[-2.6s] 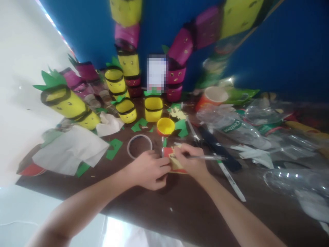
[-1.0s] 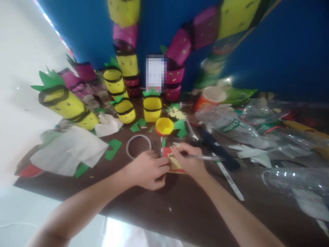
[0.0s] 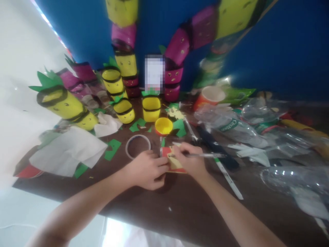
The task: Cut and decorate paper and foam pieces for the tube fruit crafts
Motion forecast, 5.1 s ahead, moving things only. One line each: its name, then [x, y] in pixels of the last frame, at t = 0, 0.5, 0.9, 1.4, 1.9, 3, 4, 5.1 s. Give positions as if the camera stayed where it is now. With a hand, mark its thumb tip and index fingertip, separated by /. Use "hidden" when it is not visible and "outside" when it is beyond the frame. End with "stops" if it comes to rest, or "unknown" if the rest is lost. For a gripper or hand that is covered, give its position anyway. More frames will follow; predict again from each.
clear pen with black grip: [199, 155] [199, 156] [199, 156] [205, 159] [203, 158] [200, 158] [200, 157] [203, 157]

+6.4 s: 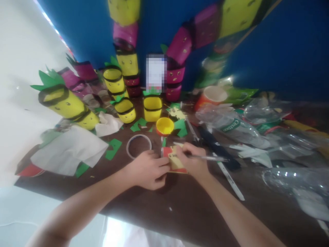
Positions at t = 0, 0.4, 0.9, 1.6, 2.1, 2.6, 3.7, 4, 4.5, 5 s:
clear pen with black grip: [204, 158] [204, 157] [220, 165] hidden hidden outside [251, 243] stops
pale yellow paper sheet: [177, 159] [177, 159] [180, 157] [182, 160] [182, 160] [182, 160] [171, 167] [172, 166] [172, 170] [175, 181]
black-handled scissors: [195, 136] [195, 136] [195, 136] [195, 136] [195, 136] [195, 136] [195, 136] [195, 138] [219, 161] [225, 184]
left hand: [165, 175]/[165, 170] [165, 175]/[164, 170] [165, 175]/[166, 168] [160, 158]/[155, 159] [259, 238]/[237, 203] [152, 166]/[157, 159] [164, 158]/[164, 156] [166, 156]/[166, 152] [170, 153]/[171, 152] [191, 163]/[187, 163]
right hand: [178, 146]/[184, 157] [178, 146]/[184, 158] [190, 146]/[192, 157] [259, 112]/[248, 118] [288, 99]/[273, 109] [249, 163]/[242, 160] [248, 182]/[238, 173] [206, 153]/[202, 150] [217, 172]/[215, 173] unknown

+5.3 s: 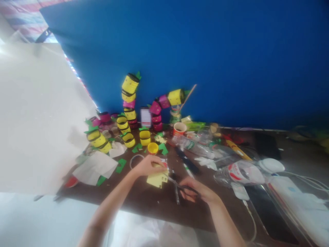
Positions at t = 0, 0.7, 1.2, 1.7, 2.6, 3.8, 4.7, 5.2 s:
black-handled scissors: [179, 185] [177, 184] [174, 183] [177, 184] [176, 184] [176, 185] [174, 182] [172, 181]
left hand: [165, 169]/[165, 170] [165, 169]/[166, 170] [163, 169]/[162, 171] [165, 169]/[165, 171] [164, 169]/[164, 170] [164, 170]/[164, 174] [161, 162]/[161, 164] [162, 163]/[163, 165]

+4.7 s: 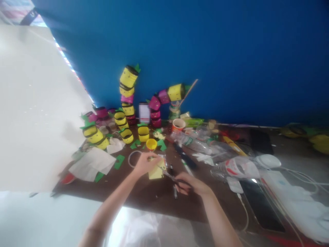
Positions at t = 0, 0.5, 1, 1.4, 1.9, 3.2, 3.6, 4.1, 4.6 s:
black-handled scissors: [173, 178] [171, 176] [170, 175] [170, 175] [170, 174] [169, 173] [169, 174] [169, 175] [177, 163]
left hand: [161, 158]/[160, 160] [162, 159]/[162, 160] [159, 158]/[160, 159] [156, 157]/[158, 159] [155, 157]/[158, 159] [156, 160]/[156, 154] [156, 161]/[153, 154] [155, 161]/[151, 155] [151, 159]/[150, 154]

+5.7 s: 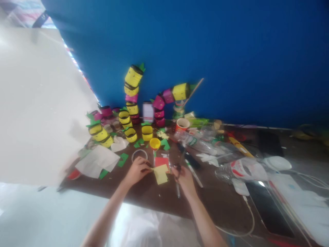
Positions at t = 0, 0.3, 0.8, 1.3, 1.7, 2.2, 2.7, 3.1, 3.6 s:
black-handled scissors: [179, 163] [172, 160] [175, 159] [174, 161] [169, 168] stops
left hand: [151, 169]/[151, 171] [154, 171]/[157, 172] [161, 168]/[162, 167] [163, 161]/[164, 162] [159, 158]/[159, 164] stops
right hand: [171, 168]/[174, 170] [161, 168]/[164, 167] [164, 165]/[166, 161] [172, 159]/[175, 161] [167, 168]/[169, 176] [164, 170]/[168, 178] [164, 170]/[169, 179] [165, 171]/[170, 180] [166, 170]/[172, 180]

